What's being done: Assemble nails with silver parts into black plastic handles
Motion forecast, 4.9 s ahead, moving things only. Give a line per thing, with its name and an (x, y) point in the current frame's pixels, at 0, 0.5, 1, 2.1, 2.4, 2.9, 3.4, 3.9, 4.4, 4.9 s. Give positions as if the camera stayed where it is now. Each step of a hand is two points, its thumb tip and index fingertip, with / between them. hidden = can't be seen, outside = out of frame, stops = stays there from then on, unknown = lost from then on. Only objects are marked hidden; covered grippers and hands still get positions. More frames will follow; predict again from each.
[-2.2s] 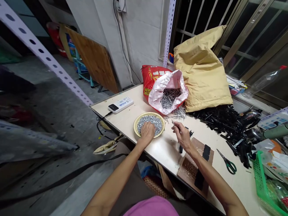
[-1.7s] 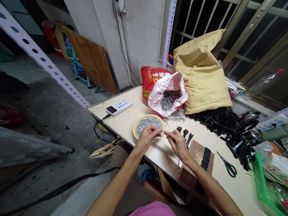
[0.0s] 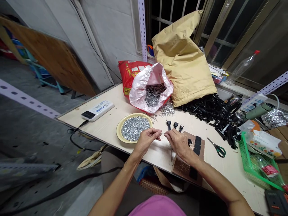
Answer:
black plastic handle with nail: hidden hidden hidden hidden hidden (172, 147) (162, 151) (159, 151) (160, 154) (160, 155)
left hand: (163, 133)/(161, 132) (164, 132)/(162, 132) (164, 132)/(162, 133) (163, 136)/(162, 136) (162, 135)/(162, 134) (166, 134)/(167, 132) (169, 135)/(171, 135) (172, 141)/(173, 140) (172, 139)/(176, 138) (174, 140)/(177, 139)
right hand: (165, 134)/(165, 135) (165, 134)/(164, 135) (166, 135)/(166, 137) (163, 137)/(165, 143) (165, 136)/(166, 141) (167, 130)/(166, 134) (174, 128)/(170, 126) (172, 136)/(172, 137) (176, 134)/(170, 137) (176, 136)/(172, 137)

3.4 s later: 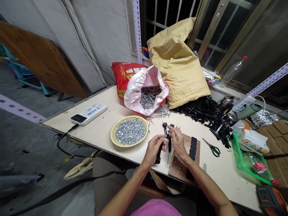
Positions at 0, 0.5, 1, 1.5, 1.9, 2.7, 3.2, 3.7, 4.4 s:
black plastic handle with nail: (159, 153) (156, 153) (156, 156) (156, 157) (157, 158) (159, 159) (160, 158) stops
left hand: (166, 136)/(167, 137) (168, 143)/(169, 141) (169, 141)/(173, 139) (170, 142)/(174, 140) (171, 142)/(175, 141) (173, 141)/(175, 139) (174, 142)/(175, 139) (176, 143)/(178, 140) (178, 143)/(178, 140)
right hand: (170, 130)/(166, 127) (169, 137)/(168, 138) (172, 135)/(167, 139) (173, 137)/(169, 139) (173, 136)/(170, 139) (175, 136)/(170, 138) (177, 137)/(173, 137) (179, 138)/(175, 138) (180, 137)/(176, 138)

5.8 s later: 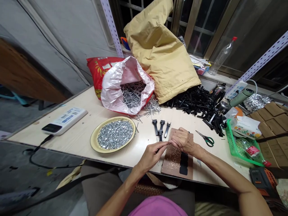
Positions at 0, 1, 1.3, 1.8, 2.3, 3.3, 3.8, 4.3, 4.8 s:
black plastic handle with nail: (153, 160) (162, 158) (183, 159) (202, 140) (200, 146) outside (170, 184) (159, 145) (143, 130)
left hand: (168, 147)/(172, 146) (170, 140)/(172, 140) (180, 141)/(181, 141) (177, 153)/(178, 143) (169, 155)/(176, 141) (153, 152)/(160, 148) (148, 156)/(152, 152) (139, 153)/(143, 146) (120, 131)/(128, 129)
right hand: (167, 142)/(173, 146) (181, 132)/(178, 141) (180, 145)/(176, 147) (194, 133)/(193, 135) (194, 144)/(191, 147) (174, 201)/(177, 208) (163, 183)/(156, 182) (146, 145)/(144, 146) (130, 127)/(126, 128)

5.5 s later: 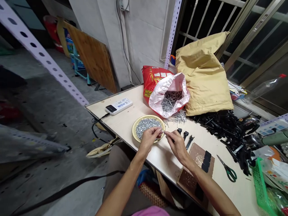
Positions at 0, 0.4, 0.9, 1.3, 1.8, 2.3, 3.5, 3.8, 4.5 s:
black plastic handle with nail: (175, 141) (180, 144) (192, 151) (196, 154) (197, 157) (195, 157) (222, 171) (230, 193) (230, 202)
left hand: (162, 128)/(162, 129) (170, 132)/(169, 132) (176, 136)/(173, 136) (181, 140)/(177, 141) (186, 144)/(181, 144) (186, 146)/(182, 145) (194, 177)/(198, 164) (190, 172)/(197, 161) (187, 171)/(197, 162)
right hand: (167, 136)/(161, 132) (173, 137)/(167, 131) (178, 141)/(175, 138) (182, 143)/(180, 145) (184, 147)/(183, 149) (184, 148)/(183, 148) (213, 163)/(209, 164) (210, 184)/(205, 182) (213, 188)/(207, 187)

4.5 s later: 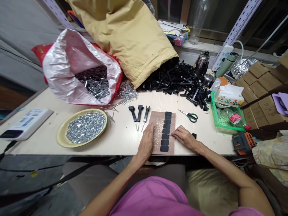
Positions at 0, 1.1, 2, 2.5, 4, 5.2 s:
black plastic handle with nail: (189, 136) (151, 138) (116, 114) (120, 120) (154, 126) (168, 136)
left hand: (149, 136)/(153, 123) (120, 127)/(123, 119) (91, 119)/(89, 124) (83, 112)/(89, 117) (124, 121)/(125, 125) (139, 128)/(138, 136)
right hand: (173, 135)/(171, 137) (141, 140)/(138, 142) (107, 113)/(103, 114) (98, 119)/(86, 117) (132, 124)/(133, 124) (144, 131)/(145, 133)

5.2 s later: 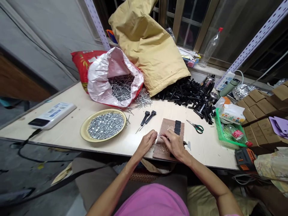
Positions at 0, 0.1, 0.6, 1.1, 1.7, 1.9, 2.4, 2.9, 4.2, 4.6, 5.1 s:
black plastic handle with nail: (181, 142) (182, 141) (183, 143) (183, 145) (183, 146) (176, 146) (172, 143) (176, 145) (186, 145) (194, 135) (195, 150)
left hand: (159, 132)/(154, 140) (160, 133)/(154, 140) (160, 133)/(156, 140) (160, 134)/(157, 142) (160, 136)/(158, 141) (162, 136)/(158, 142) (162, 136)/(158, 142) (162, 134)/(159, 142) (163, 135)/(163, 143) (168, 140)/(170, 136) (162, 142)/(168, 133)
right hand: (161, 136)/(160, 137) (161, 136)/(161, 138) (163, 137)/(163, 138) (164, 138)/(163, 139) (164, 139)/(164, 141) (164, 139)/(163, 141) (162, 141)/(162, 138) (166, 139)/(163, 140) (172, 141)/(168, 140) (184, 130)/(183, 132) (178, 150)/(178, 153)

